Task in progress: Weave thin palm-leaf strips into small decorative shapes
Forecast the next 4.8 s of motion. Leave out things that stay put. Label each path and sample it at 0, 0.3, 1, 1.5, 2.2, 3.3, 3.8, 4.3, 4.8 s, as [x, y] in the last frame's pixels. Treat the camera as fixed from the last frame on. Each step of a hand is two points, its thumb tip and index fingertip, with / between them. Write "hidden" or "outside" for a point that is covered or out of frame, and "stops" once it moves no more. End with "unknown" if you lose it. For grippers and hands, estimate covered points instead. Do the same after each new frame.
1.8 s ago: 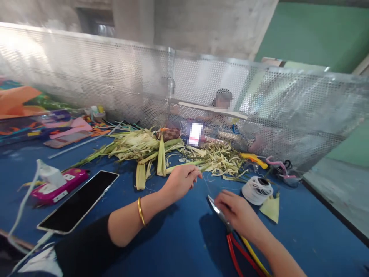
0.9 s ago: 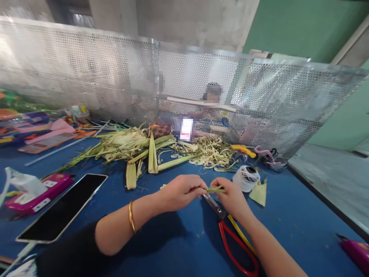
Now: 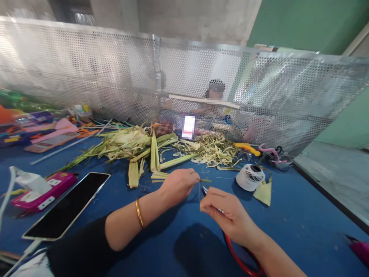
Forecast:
bundle of pale green leaf strips: [164, 177] [176, 184] [169, 181] [161, 180] [165, 182] [181, 204] [184, 212] [186, 212] [183, 230]
short piece of white thread: [200, 193] [218, 187] [212, 189] [204, 190] [208, 193] [201, 186] [201, 188] [200, 191] [203, 203]
left hand: [196, 182]/[196, 186] [207, 205]/[209, 211] [200, 198]/[204, 203] [197, 188]/[200, 192] [201, 199]/[204, 203] [198, 185]/[198, 186] [199, 190]/[201, 190] [200, 189]/[198, 191] [200, 199]/[203, 197]
right hand: [204, 205]/[204, 217] [222, 179]/[221, 184] [218, 185]/[215, 193] [210, 193]/[207, 202] [212, 187]/[210, 193] [206, 191]/[203, 193] [199, 197]/[192, 195] [201, 196]/[203, 203] [202, 198]/[202, 201]

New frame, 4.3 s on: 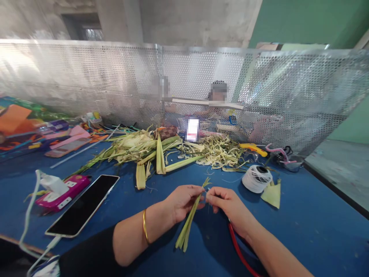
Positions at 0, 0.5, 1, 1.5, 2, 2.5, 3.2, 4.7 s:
bundle of pale green leaf strips: [192, 214] [189, 231] [187, 222] [181, 225] [180, 229] [181, 229] [183, 226] [183, 222]
short piece of white thread: [205, 192] [208, 205] hidden hidden hidden hidden hidden hidden
left hand: [204, 191]/[203, 192] [205, 201]/[208, 199] [200, 197]/[202, 199] [199, 202]/[200, 204] [203, 204]/[201, 207] [203, 205]/[202, 207] [205, 204]/[203, 207] [204, 201]/[201, 200]
right hand: [205, 197]/[208, 205] [207, 199]/[207, 202] [208, 200]/[202, 193] [207, 207]/[199, 207] [210, 211]/[208, 210] [205, 203]/[206, 207] [201, 195]/[206, 203] [208, 199]/[201, 191]

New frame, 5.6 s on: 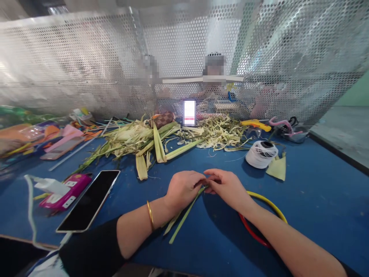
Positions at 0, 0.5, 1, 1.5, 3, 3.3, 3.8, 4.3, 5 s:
bundle of pale green leaf strips: [188, 209] [187, 209] [188, 204] [187, 199] [189, 208] [187, 210] stops
short piece of white thread: hidden hidden [205, 180] hidden hidden hidden hidden hidden [204, 189]
left hand: [202, 182]/[206, 184] [200, 178]/[203, 179] [200, 175]/[202, 178] [191, 173]/[191, 177] [199, 177]/[198, 180] [202, 180]/[199, 181] [201, 185]/[202, 188] [203, 179]/[201, 183] [204, 180]/[202, 184]
right hand: [207, 182]/[202, 175] [204, 181]/[199, 178] [208, 178]/[207, 180] [206, 179]/[207, 185] [202, 182]/[204, 188] [201, 179]/[203, 184] [201, 176]/[202, 179] [203, 185]/[205, 187] [208, 179]/[206, 177]

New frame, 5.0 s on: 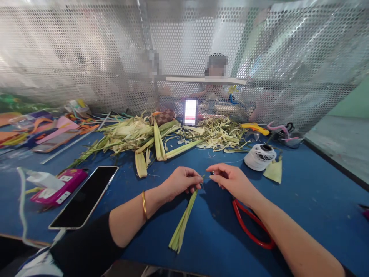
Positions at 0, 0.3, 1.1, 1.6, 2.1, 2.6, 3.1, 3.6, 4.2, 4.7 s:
bundle of pale green leaf strips: [189, 211] [188, 214] [189, 211] [189, 211] [196, 213] [184, 205] [185, 203] [186, 203] [188, 199] [183, 197]
left hand: [205, 180]/[202, 184] [208, 184]/[204, 187] [204, 179]/[202, 182] [203, 181]/[202, 181] [206, 185]/[204, 183] [206, 183]/[203, 183] [199, 182]/[203, 181] [201, 176]/[204, 178] [200, 175]/[201, 177] [195, 171]/[192, 176]
right hand: [209, 179]/[206, 177] [205, 182]/[206, 185] [202, 188]/[206, 193] [202, 188]/[206, 193] [205, 186]/[198, 175] [203, 187]/[203, 187] [205, 185]/[205, 187] [202, 181]/[202, 180] [207, 178]/[207, 181] [205, 179]/[206, 186]

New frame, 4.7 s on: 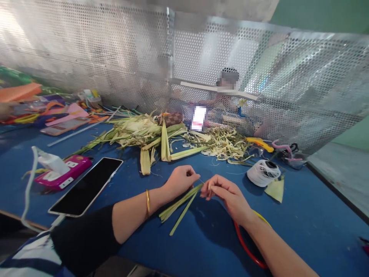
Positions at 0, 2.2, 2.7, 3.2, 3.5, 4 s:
bundle of pale green leaf strips: [184, 201] [201, 132] [198, 142] [202, 148] stops
scissors with red and yellow handles: [240, 225] [241, 185] [233, 177] [234, 177] [235, 176] [242, 175]
left hand: [200, 176]/[196, 181] [210, 135]/[199, 141] [206, 142]/[199, 149] [206, 148]/[203, 155] [206, 152]/[204, 157] [209, 152]/[202, 157]
right hand: [210, 186]/[210, 193] [236, 199]/[228, 178] [246, 175]/[217, 179] [243, 173]/[216, 180] [241, 172]/[217, 178] [246, 169]/[224, 172]

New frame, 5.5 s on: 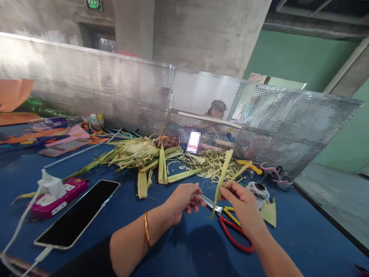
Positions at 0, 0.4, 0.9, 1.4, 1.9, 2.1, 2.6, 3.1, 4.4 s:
bundle of pale green leaf strips: [221, 182] [214, 187] [205, 206] [206, 208] [212, 203] [216, 200] [208, 191] [206, 190] [214, 197]
left hand: [201, 185]/[206, 196] [211, 202]/[220, 212] [211, 204]/[219, 208] [210, 206]/[214, 210] [214, 207]/[217, 206] [215, 205]/[219, 208] [212, 203]/[214, 204] [207, 201]/[211, 202] [207, 195]/[213, 203]
right hand: [218, 187]/[218, 193] [215, 193]/[216, 199] [214, 192]/[216, 204] [210, 203]/[208, 204] [215, 197]/[214, 201] [215, 195]/[214, 197] [211, 199]/[215, 210] [211, 205]/[218, 217] [219, 190]/[222, 193]

